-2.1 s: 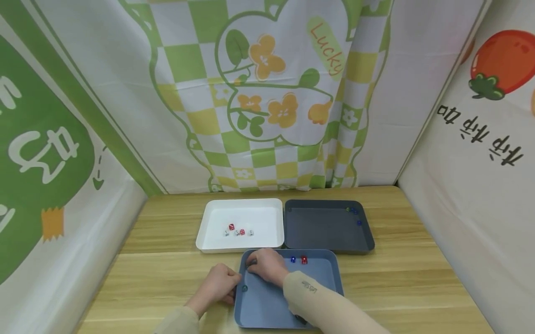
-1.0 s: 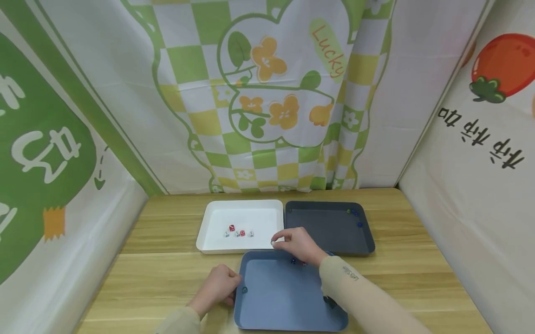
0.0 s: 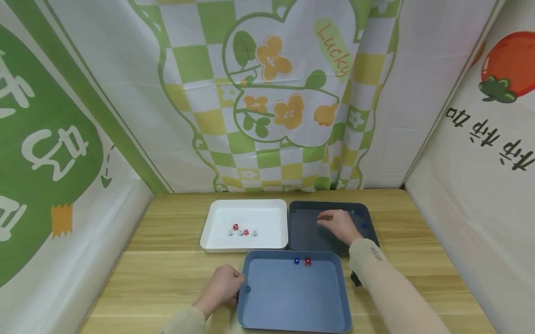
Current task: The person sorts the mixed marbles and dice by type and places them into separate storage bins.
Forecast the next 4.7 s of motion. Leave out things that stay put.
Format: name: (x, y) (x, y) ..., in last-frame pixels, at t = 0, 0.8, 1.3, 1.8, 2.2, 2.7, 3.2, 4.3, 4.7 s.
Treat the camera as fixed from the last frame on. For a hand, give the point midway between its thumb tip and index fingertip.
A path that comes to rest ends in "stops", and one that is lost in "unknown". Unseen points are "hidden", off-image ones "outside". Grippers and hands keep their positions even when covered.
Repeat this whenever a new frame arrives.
dark green glass marble: (318, 222) (329, 222) (329, 224) (330, 225) (331, 224) (294, 211) stops
right hand: (309, 218) (319, 220) (320, 221) (321, 224) (321, 221) (326, 212) (331, 209) (289, 236) (277, 245)

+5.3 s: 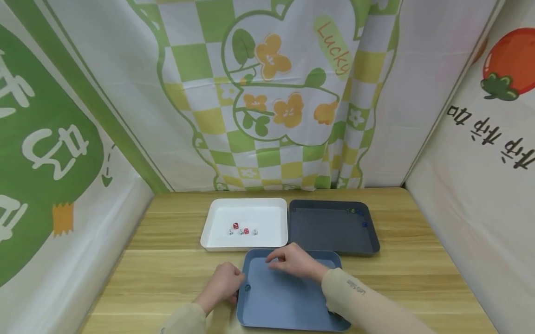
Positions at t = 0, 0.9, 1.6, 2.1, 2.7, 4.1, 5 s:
teal glass marble: (247, 287) (247, 287) (247, 287) (250, 288) (250, 287) (284, 234) (318, 217)
right hand: (261, 262) (251, 280) (247, 286) (244, 287) (244, 284) (276, 234) (309, 214)

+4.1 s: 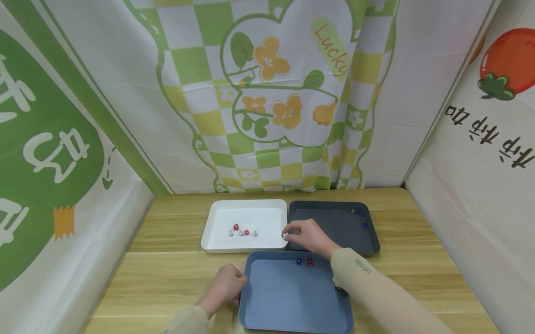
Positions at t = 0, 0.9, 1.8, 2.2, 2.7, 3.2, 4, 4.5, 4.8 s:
teal glass marble: (284, 235) (318, 218) (330, 218) (330, 221) (333, 223) (333, 223) (339, 216) (343, 211) (343, 211)
right hand: (276, 235) (309, 215) (320, 216) (320, 219) (324, 221) (323, 222) (330, 216) (331, 222) (331, 239)

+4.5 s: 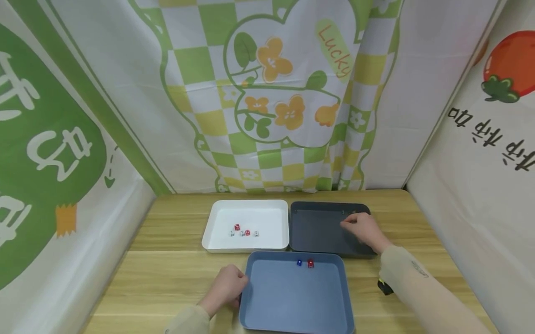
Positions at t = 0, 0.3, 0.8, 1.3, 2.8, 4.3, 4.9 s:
blue die: (299, 263) (299, 263) (299, 263) (299, 263) (298, 262) (290, 260) (278, 242)
left hand: (236, 282) (239, 283) (246, 260) (277, 257) (291, 262) (284, 260) (271, 242)
right hand: (332, 223) (332, 241) (332, 267) (335, 272) stops

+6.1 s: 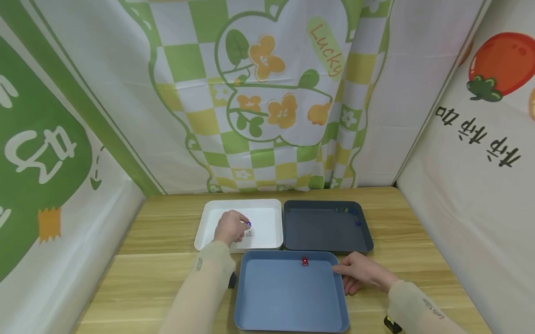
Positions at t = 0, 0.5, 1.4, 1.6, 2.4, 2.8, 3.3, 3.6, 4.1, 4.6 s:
left hand: (242, 224) (239, 226) (240, 227) (240, 225) (267, 219) (283, 231) (293, 246) (296, 252) (298, 261) (297, 264)

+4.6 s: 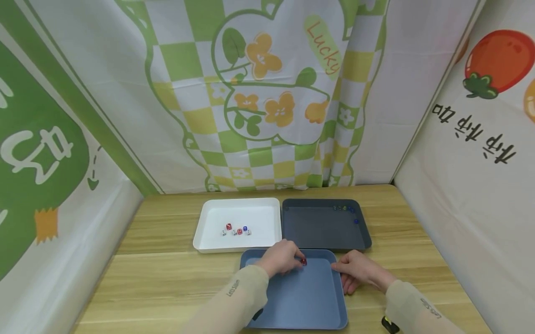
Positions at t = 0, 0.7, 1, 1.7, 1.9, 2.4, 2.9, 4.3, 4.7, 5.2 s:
translucent red die: (303, 262) (301, 268) (302, 268) (296, 258) (289, 251) (272, 231) (248, 221) (241, 232) stops
left hand: (296, 263) (295, 266) (295, 268) (288, 261) (283, 254) (265, 233) (243, 224) (233, 235) stops

